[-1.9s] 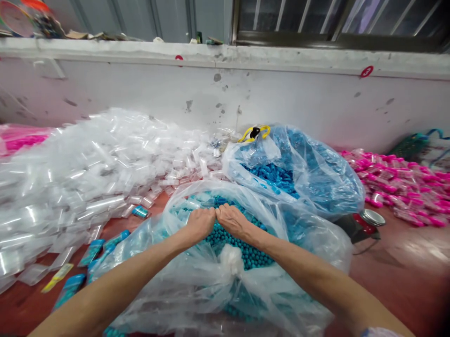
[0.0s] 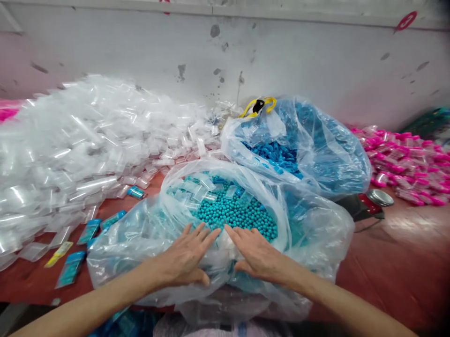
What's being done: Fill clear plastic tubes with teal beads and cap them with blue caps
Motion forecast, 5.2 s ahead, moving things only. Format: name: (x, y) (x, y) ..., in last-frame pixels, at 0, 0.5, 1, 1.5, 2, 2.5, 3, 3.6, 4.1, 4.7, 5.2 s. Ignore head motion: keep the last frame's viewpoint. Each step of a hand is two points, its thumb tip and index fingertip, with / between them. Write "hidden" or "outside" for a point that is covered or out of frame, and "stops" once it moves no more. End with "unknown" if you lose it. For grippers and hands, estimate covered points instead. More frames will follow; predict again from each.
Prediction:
large clear bag of teal beads: (224, 229) (227, 237) (226, 248) (227, 246) (232, 245) (233, 244) (230, 239) (232, 241) (231, 239) (229, 241) (224, 239)
left hand: (206, 274)/(218, 230) (196, 272)/(204, 279) outside/(233, 294) (219, 326)/(223, 307) (208, 299)/(210, 299) (211, 294)/(212, 292) (230, 304)/(226, 313) (221, 306)/(233, 287) (230, 297)/(237, 283) (206, 290)/(235, 277) (201, 300)/(222, 267)
right hand: (237, 262)/(226, 226) (247, 297)/(233, 268) outside/(235, 336) (256, 294)/(248, 296) (254, 297)/(253, 305) (262, 304)/(256, 311) (250, 291)/(250, 297) (256, 296)/(253, 303) (255, 282)/(252, 289) (245, 297)/(247, 307) (258, 251)/(252, 239)

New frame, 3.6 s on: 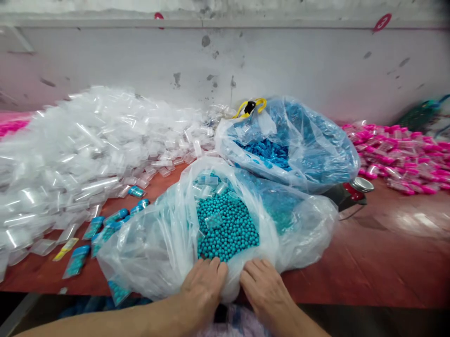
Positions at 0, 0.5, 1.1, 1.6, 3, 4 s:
left hand: (213, 289)/(224, 272) (220, 279)/(227, 267) (200, 276)/(227, 263) (195, 284)/(215, 255) unknown
right hand: (243, 276)/(242, 283) (242, 264)/(241, 273) (234, 280)/(237, 288) (250, 241)/(244, 230) (234, 271)/(232, 272) (236, 276)/(227, 263)

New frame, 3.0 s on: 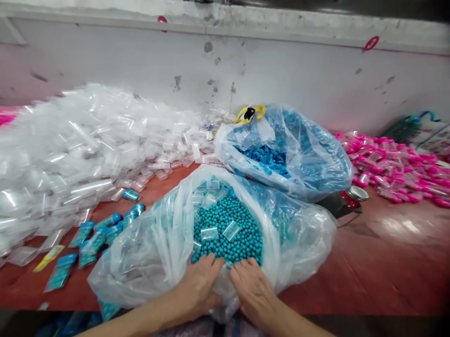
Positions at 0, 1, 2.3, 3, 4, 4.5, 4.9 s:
bunch of clear plastic tubes: hidden hidden hidden (215, 218) (216, 231) (212, 228) (213, 229)
right hand: (235, 281)/(233, 282) (238, 288)/(229, 273) (227, 193)/(224, 194) (223, 216)/(220, 219) (220, 231)/(213, 236) (223, 238)/(217, 227) (221, 239)/(220, 234)

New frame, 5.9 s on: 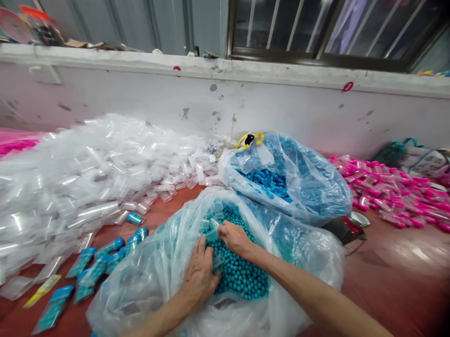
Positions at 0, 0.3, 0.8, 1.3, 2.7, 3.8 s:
bunch of clear plastic tubes: (213, 262) (220, 256) (220, 263) (218, 251) (224, 241) (214, 245)
left hand: (212, 272)/(214, 254) (214, 270)/(217, 245) (214, 277)/(218, 243) (216, 267)/(216, 245) (226, 247)/(226, 232) (222, 255)/(213, 231)
right hand: (221, 235)/(218, 239) (226, 251)/(218, 256) (238, 228)/(231, 226) (220, 235)/(214, 233) (231, 221)/(226, 222) (212, 241)/(208, 232)

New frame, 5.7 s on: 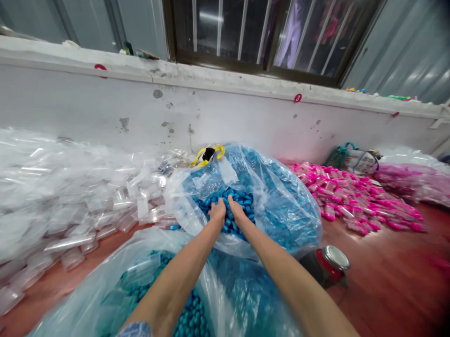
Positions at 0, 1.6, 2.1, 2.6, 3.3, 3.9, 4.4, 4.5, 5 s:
large clear bag of teal beads: (169, 300) (169, 300) (169, 300) (168, 318) outside outside stops
handful of blue caps: (227, 212) (197, 294) (216, 313) outside outside stops
left hand: (225, 201)/(221, 199) (197, 286)/(197, 279) (220, 332)/(213, 289) unknown
right hand: (230, 195)/(225, 201) (199, 297)/(197, 275) unknown

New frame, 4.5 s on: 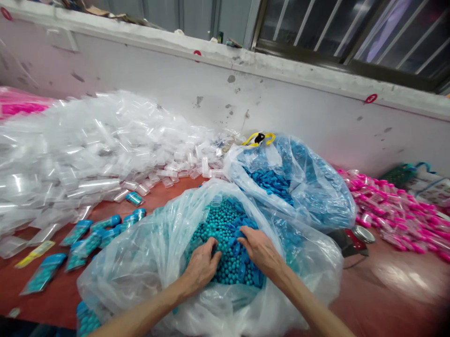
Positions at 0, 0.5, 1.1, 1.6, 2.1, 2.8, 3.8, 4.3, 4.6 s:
clear plastic tube of teal beads: (216, 249) (216, 251) (220, 256) (218, 256) (222, 258) (180, 243) (134, 234) stops
blue cap: (239, 239) (236, 241) (224, 244) (222, 244) (224, 245) (189, 234) (128, 227) stops
clear plastic tube of teal beads: hidden hidden hidden hidden hidden (215, 243) (213, 257) (212, 258) (207, 258)
left hand: (218, 252)/(220, 253) (221, 249)/(219, 249) (226, 254)/(223, 238) (225, 249)/(224, 241) unknown
right hand: (238, 240)/(237, 238) (240, 244)/(232, 243) (231, 247)/(230, 253) (235, 255)/(228, 252) (220, 278)/(223, 238) (225, 271)/(224, 243) (221, 257)/(217, 253) (237, 226)/(233, 229) (238, 240)/(225, 240)

